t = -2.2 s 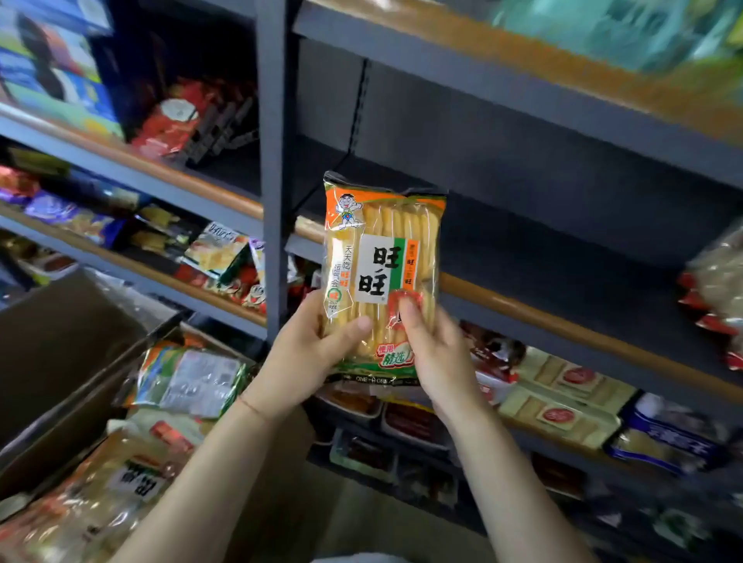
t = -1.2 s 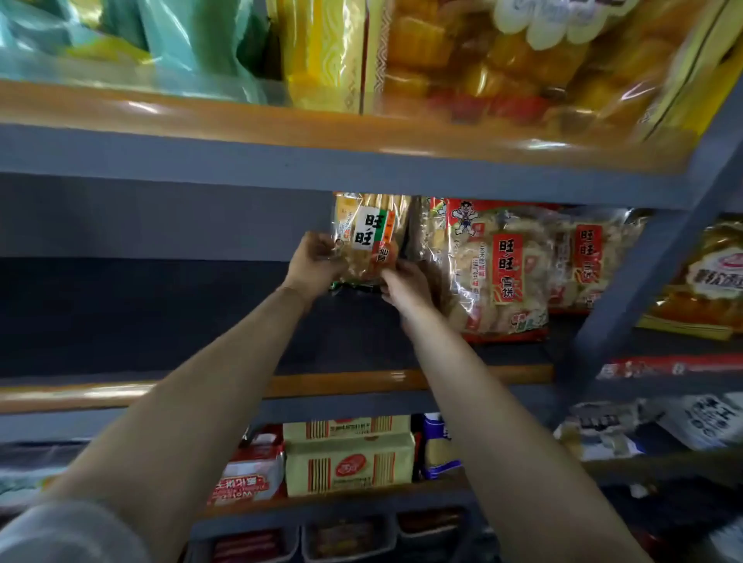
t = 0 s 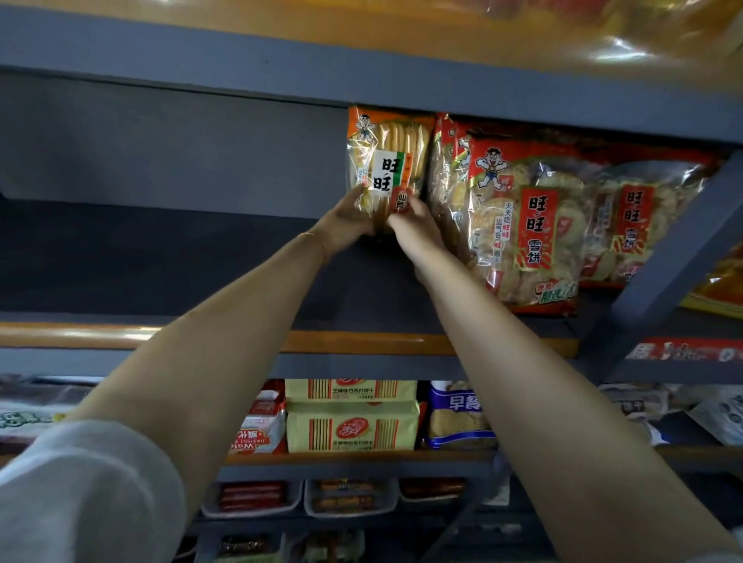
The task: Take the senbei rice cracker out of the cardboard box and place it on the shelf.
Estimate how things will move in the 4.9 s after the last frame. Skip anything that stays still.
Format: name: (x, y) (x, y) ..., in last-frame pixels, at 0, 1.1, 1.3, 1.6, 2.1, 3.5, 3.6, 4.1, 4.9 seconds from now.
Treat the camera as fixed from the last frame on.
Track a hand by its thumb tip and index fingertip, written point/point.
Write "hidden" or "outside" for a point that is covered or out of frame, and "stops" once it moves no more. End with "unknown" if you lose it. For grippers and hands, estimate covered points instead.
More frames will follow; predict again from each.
orange-topped senbei rice cracker pack: outside outside outside outside outside (388, 178) (384, 177) (389, 192) (389, 192)
left hand: (375, 230)/(364, 187) outside outside outside outside (369, 190)/(347, 185) (366, 188)/(343, 184) (273, 209)/(277, 208) outside
right hand: (388, 215)/(395, 193) outside outside outside outside (392, 190)/(409, 207) (393, 190)/(411, 208) (336, 213)/(335, 220) outside

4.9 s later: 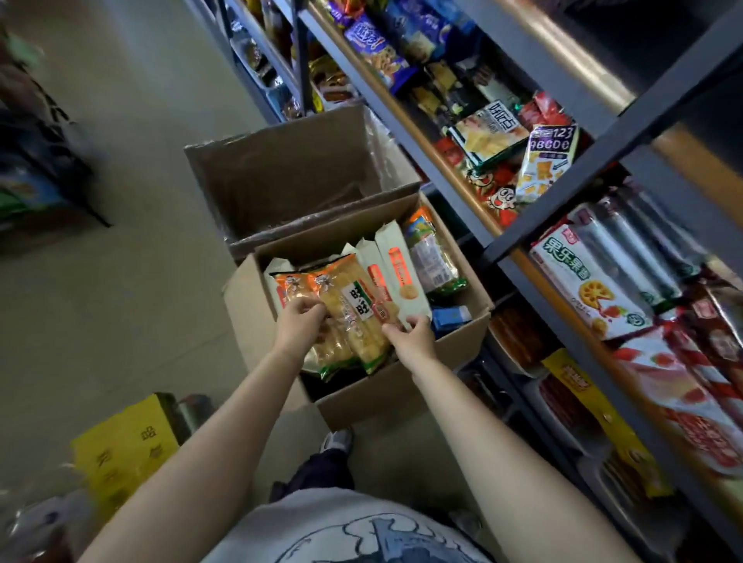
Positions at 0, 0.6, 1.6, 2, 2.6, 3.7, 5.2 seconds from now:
orange-topped senbei rice cracker pack: (355, 309) (335, 307) outside outside outside hidden hidden
orange-topped senbei rice cracker pack: (313, 329) (313, 329) (313, 329) (313, 329) (313, 329) (313, 329) outside
left hand: (322, 309)/(326, 309) (336, 296)/(323, 301) outside outside outside (488, 272)/(495, 283) outside
right hand: (384, 326)/(401, 320) (345, 321)/(360, 318) outside outside outside (583, 288)/(580, 299) outside

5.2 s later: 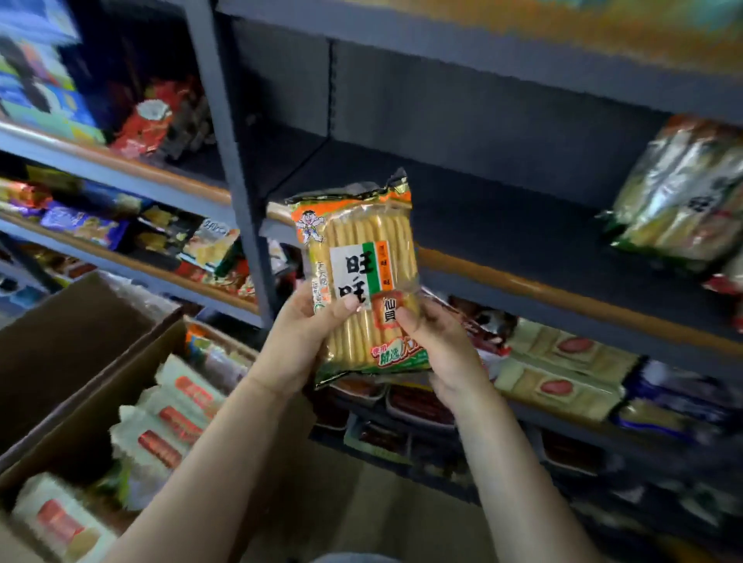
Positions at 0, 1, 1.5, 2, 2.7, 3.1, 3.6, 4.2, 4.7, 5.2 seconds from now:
orange-topped senbei rice cracker pack: (360, 284) outside outside hidden hidden hidden hidden outside hidden hidden
orange-topped senbei rice cracker pack: (218, 355) (218, 355) (218, 355) (218, 355) (203, 351) (153, 359) (272, 317) (717, 275) outside outside
left hand: (357, 303)/(352, 287) (686, 249)/(668, 231) (686, 243)/(666, 229) (316, 346)/(325, 352) (161, 423)/(172, 420) (160, 352)/(170, 366) (267, 323)/(264, 312) (639, 322)/(612, 301) outside/(738, 252) (699, 273)/(663, 251)
right hand: (389, 310)/(390, 303) outside outside (362, 325)/(362, 331) (242, 368)/(248, 367) (178, 404)/(177, 399) (330, 307)/(331, 306) (724, 279)/(697, 273) outside outside

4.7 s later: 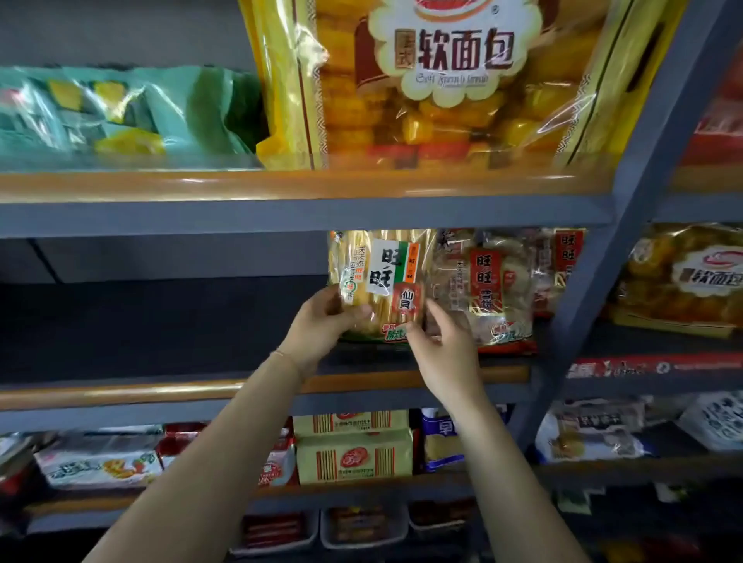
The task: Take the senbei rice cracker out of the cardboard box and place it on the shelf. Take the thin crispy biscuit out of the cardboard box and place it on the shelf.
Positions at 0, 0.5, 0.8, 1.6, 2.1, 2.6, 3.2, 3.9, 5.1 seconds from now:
red and cream thin biscuit pack: outside outside outside outside outside outside outside outside (211, 398)
left hand: (371, 309)/(366, 296) (362, 318)/(339, 307) (293, 328)/(297, 327) outside outside outside outside outside (195, 420)/(200, 398)
right hand: (407, 317)/(416, 295) (392, 322)/(396, 300) (357, 338)/(350, 343) outside outside outside outside outside (219, 390)/(229, 397)

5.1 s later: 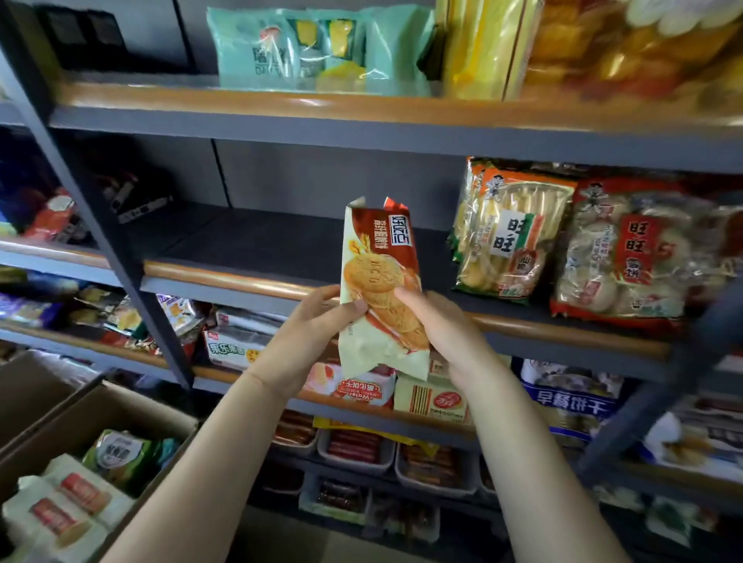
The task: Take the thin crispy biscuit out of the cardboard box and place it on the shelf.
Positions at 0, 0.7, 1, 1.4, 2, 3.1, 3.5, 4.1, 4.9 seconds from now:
red and cream thin biscuit pack: (382, 288) (416, 206) (425, 196) (448, 198) (442, 216) (442, 216) (442, 216) (442, 216) hidden
red and cream thin biscuit pack: (28, 463) (28, 463) (28, 463) (28, 463) (28, 463) (28, 463) (28, 477) (35, 351) (410, 240)
left hand: (370, 301)/(362, 294) (396, 228)/(390, 213) (401, 222)/(403, 205) (413, 224)/(420, 196) (374, 215)/(376, 216) (36, 516)/(44, 484) (25, 532)/(36, 507) (75, 353)/(101, 346) (390, 255)/(382, 252)
right hand: (388, 283)/(385, 297) (419, 230)/(420, 220) (419, 215)/(427, 203) (420, 220)/(437, 201) (403, 230)/(399, 226) (98, 490)/(106, 488) (94, 481)/(98, 481) (108, 349)/(110, 352) (421, 252)/(433, 251)

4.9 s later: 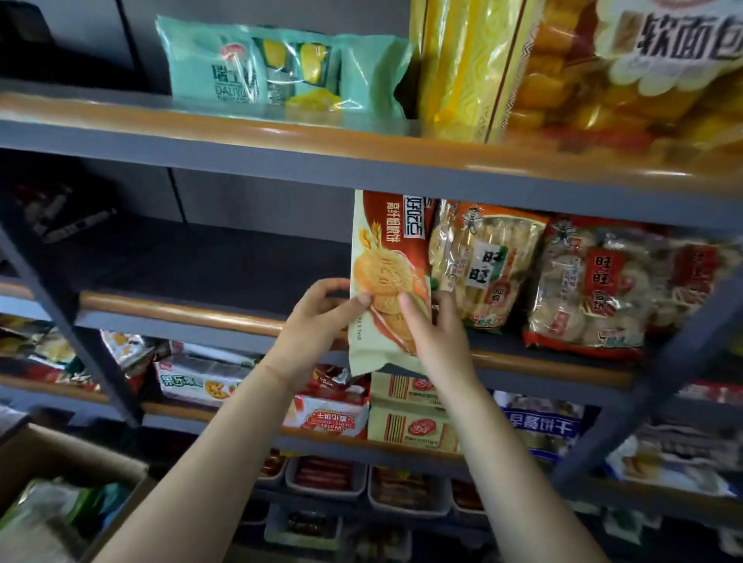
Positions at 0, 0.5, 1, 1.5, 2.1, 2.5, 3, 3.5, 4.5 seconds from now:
red and cream thin biscuit pack: (390, 282) (396, 245) (399, 229) (404, 231) (390, 239) stops
red and cream thin biscuit pack: outside outside outside outside outside outside (10, 562) (30, 556) (229, 373)
left hand: (368, 296)/(358, 289) (378, 258)/(370, 242) (390, 241)/(381, 227) (399, 233)/(396, 218) (319, 273)/(323, 271) (89, 471)/(94, 476) outside outside (224, 362)/(234, 353)
right hand: (401, 294)/(412, 289) (411, 265)/(420, 242) (397, 270)/(407, 229) (392, 265)/(414, 230) (351, 293)/(350, 289) (162, 443)/(159, 450) outside/(48, 543) outside/(58, 553) (218, 397)/(230, 379)

